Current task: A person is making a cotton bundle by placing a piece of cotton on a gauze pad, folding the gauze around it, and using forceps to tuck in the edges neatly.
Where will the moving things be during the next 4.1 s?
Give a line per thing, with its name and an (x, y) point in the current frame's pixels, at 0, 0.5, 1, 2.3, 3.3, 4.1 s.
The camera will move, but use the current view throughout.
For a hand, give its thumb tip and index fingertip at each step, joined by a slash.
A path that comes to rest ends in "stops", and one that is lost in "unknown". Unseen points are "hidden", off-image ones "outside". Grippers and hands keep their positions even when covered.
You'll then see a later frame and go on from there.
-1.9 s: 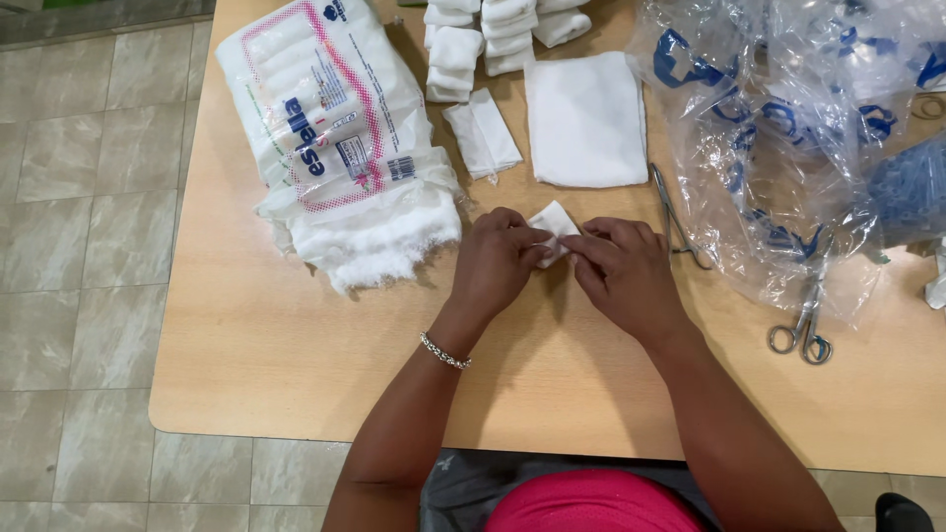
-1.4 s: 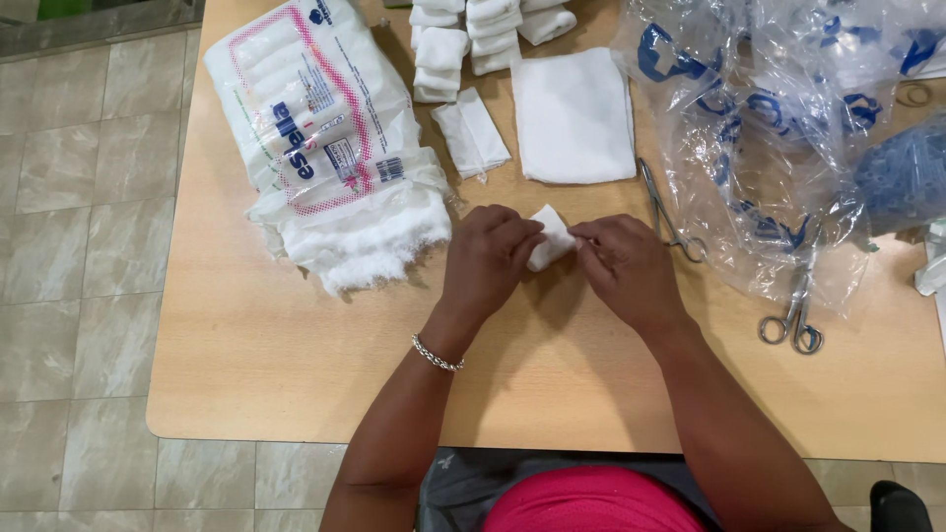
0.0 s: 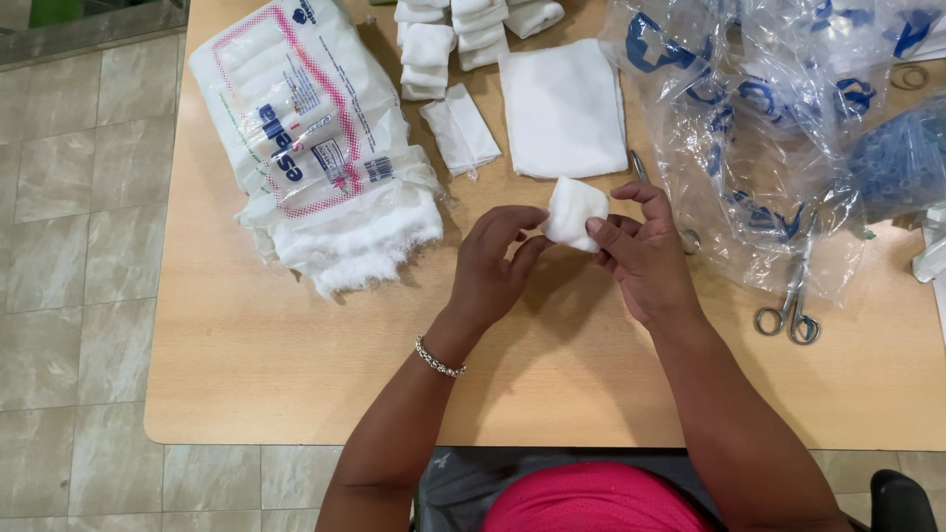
small folded gauze cotton bundle: (575, 214) (568, 227) (570, 222) (520, 197) outside outside
white cotton wool sheet: (356, 245) (356, 245) (356, 245) (356, 245) (356, 245) (339, 270)
left hand: (547, 237)/(543, 215) (550, 241)/(553, 235) (544, 240)/(546, 229) (485, 181)/(505, 199) (490, 245)/(497, 241) (398, 304)/(383, 286)
right hand: (593, 222)/(618, 198) (581, 236)/(597, 224) (581, 234)/(598, 222) (538, 223)/(536, 211) (457, 137)/(442, 124) (386, 262)/(391, 254)

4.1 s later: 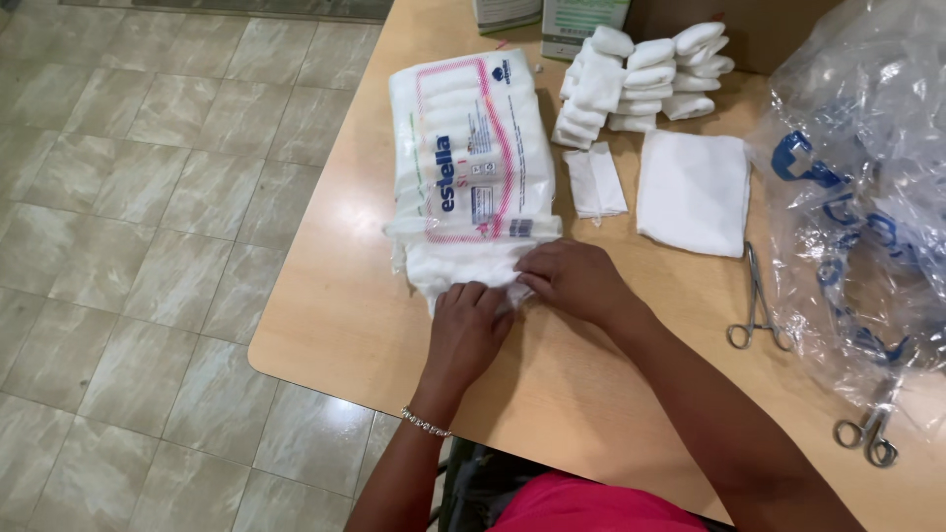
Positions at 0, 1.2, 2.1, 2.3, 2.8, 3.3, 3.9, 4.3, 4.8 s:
white cotton wool sheet: (470, 272) (480, 295) (473, 297) (474, 298) (479, 301) (477, 298) (477, 293) (475, 291) (475, 303)
left hand: (512, 316)/(502, 297) (547, 327)/(534, 308) (405, 317)/(407, 310) (429, 320)/(430, 307) (420, 289)/(401, 297) (442, 283)/(408, 277) (436, 293)/(410, 278) (414, 286)/(410, 275) (409, 278)/(398, 263)
right hand: (520, 278)/(521, 272) (540, 279)/(526, 267) (481, 265)/(481, 258) (473, 279)/(475, 266) (430, 273)/(433, 267) (434, 265)/(427, 259) (457, 253)/(446, 241) (457, 257)/(445, 250) (421, 271)/(415, 263)

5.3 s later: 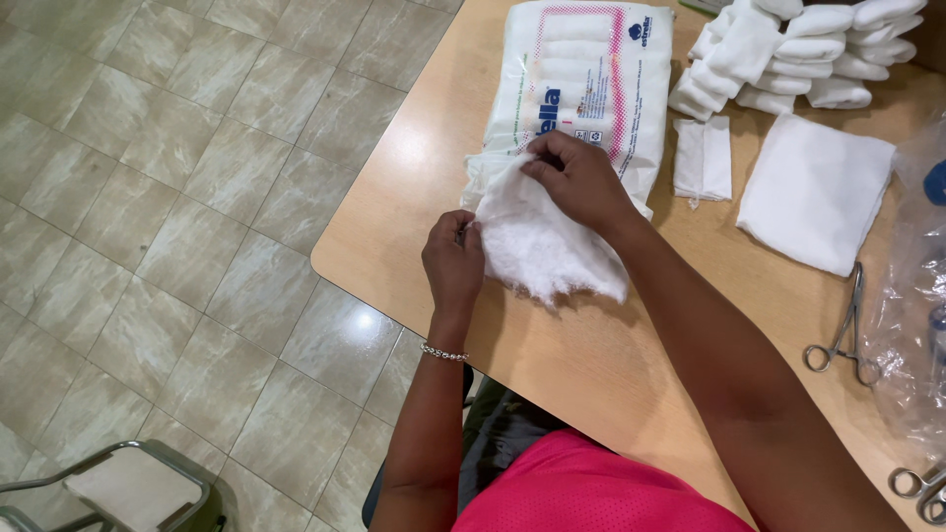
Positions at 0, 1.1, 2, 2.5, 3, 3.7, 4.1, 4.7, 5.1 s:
left hand: (474, 226)/(473, 219) (616, 298)/(598, 270) (614, 295)/(604, 297) (626, 311)/(588, 260) (566, 243)/(525, 255) (552, 238)/(523, 246) (529, 238)/(505, 242) (500, 222)/(471, 221) (472, 219)/(467, 223)
right hand: (533, 164)/(527, 157) (625, 250)/(617, 247) (609, 235)/(602, 227) (618, 218)/(609, 218) (606, 239)/(600, 232) (562, 213)/(556, 211) (574, 197)/(572, 196) (542, 226)/(545, 188) (512, 184)/(510, 178)

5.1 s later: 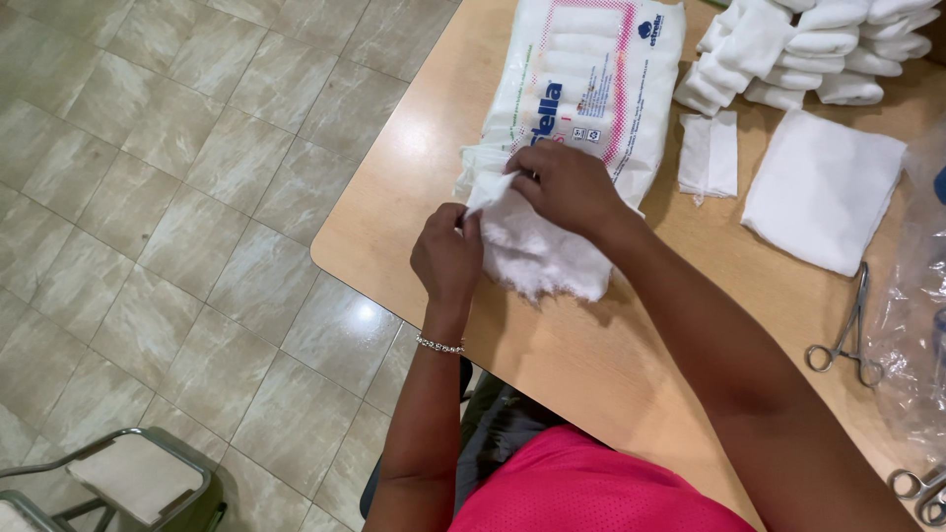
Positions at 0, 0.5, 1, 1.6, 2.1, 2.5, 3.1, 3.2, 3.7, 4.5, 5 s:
white cotton wool sheet: (540, 244) (550, 242) (539, 231) (543, 209) (528, 228) (538, 232) (520, 217) (508, 211) (510, 251) (522, 225) (506, 263)
left hand: (473, 213)/(467, 217) (482, 198)/(471, 189) (548, 230)/(539, 217) (563, 265)/(573, 230) (608, 280)/(599, 251) (607, 286)/(615, 259) (572, 228)/(576, 212) (547, 224)/(552, 206) (585, 324)/(575, 293) (573, 299)/(578, 265) (504, 276)/(477, 232)
right hand: (514, 178)/(512, 171) (513, 179)/(512, 177) (512, 168)/(518, 158) (576, 153)/(573, 139) (596, 242)/(626, 202) (620, 238)/(632, 211) (613, 225)/(623, 208) (618, 215)/(625, 201) (630, 197)/(635, 162) (602, 198)/(617, 165) (483, 223)/(469, 193)

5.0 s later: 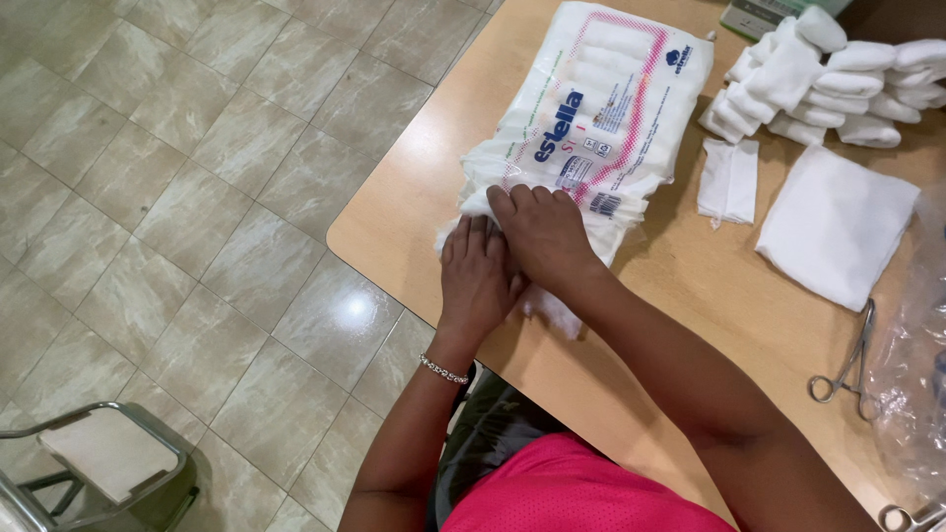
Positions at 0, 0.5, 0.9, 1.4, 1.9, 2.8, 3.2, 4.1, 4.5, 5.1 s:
white cotton wool sheet: (525, 266) (531, 266) (561, 253) (575, 247) (558, 269) (548, 267) (559, 270) (554, 259) (513, 231) (509, 238)
left hand: (520, 279)/(498, 233) (479, 197)/(455, 176) (517, 189)/(508, 196) (511, 113)/(503, 120) (512, 234)/(505, 221) (472, 231)/(473, 228) (513, 226)/(498, 188) (486, 234)/(482, 249) (472, 186)/(467, 178) (464, 179)/(461, 170)
right hand: (507, 224)/(496, 193) (530, 225)/(516, 211) (515, 238)/(552, 196) (549, 268)/(536, 234) (540, 219)/(526, 207) (519, 194)/(504, 189) (509, 220)/(505, 181) (608, 315)/(604, 308) (522, 297)/(517, 289) (469, 165)/(463, 163)

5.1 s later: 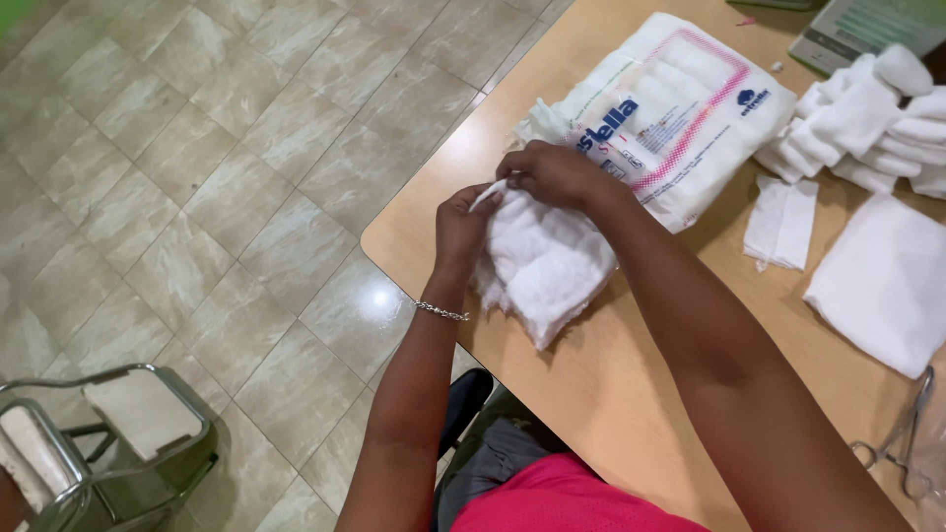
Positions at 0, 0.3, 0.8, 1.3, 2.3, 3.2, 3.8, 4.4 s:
left hand: (501, 195)/(499, 186) (494, 196)/(493, 189) (517, 212)/(503, 200) (527, 218)/(508, 209) (545, 225)/(517, 226) (567, 264)/(546, 263) (596, 290)/(559, 278) (582, 296)/(555, 278)
right hand: (508, 181)/(502, 179) (514, 174)/(509, 172) (525, 188)/(533, 177) (526, 194)/(535, 186) (527, 303)/(530, 218) (557, 338)/(550, 243) (560, 349)/(555, 245) (573, 377)/(562, 267)

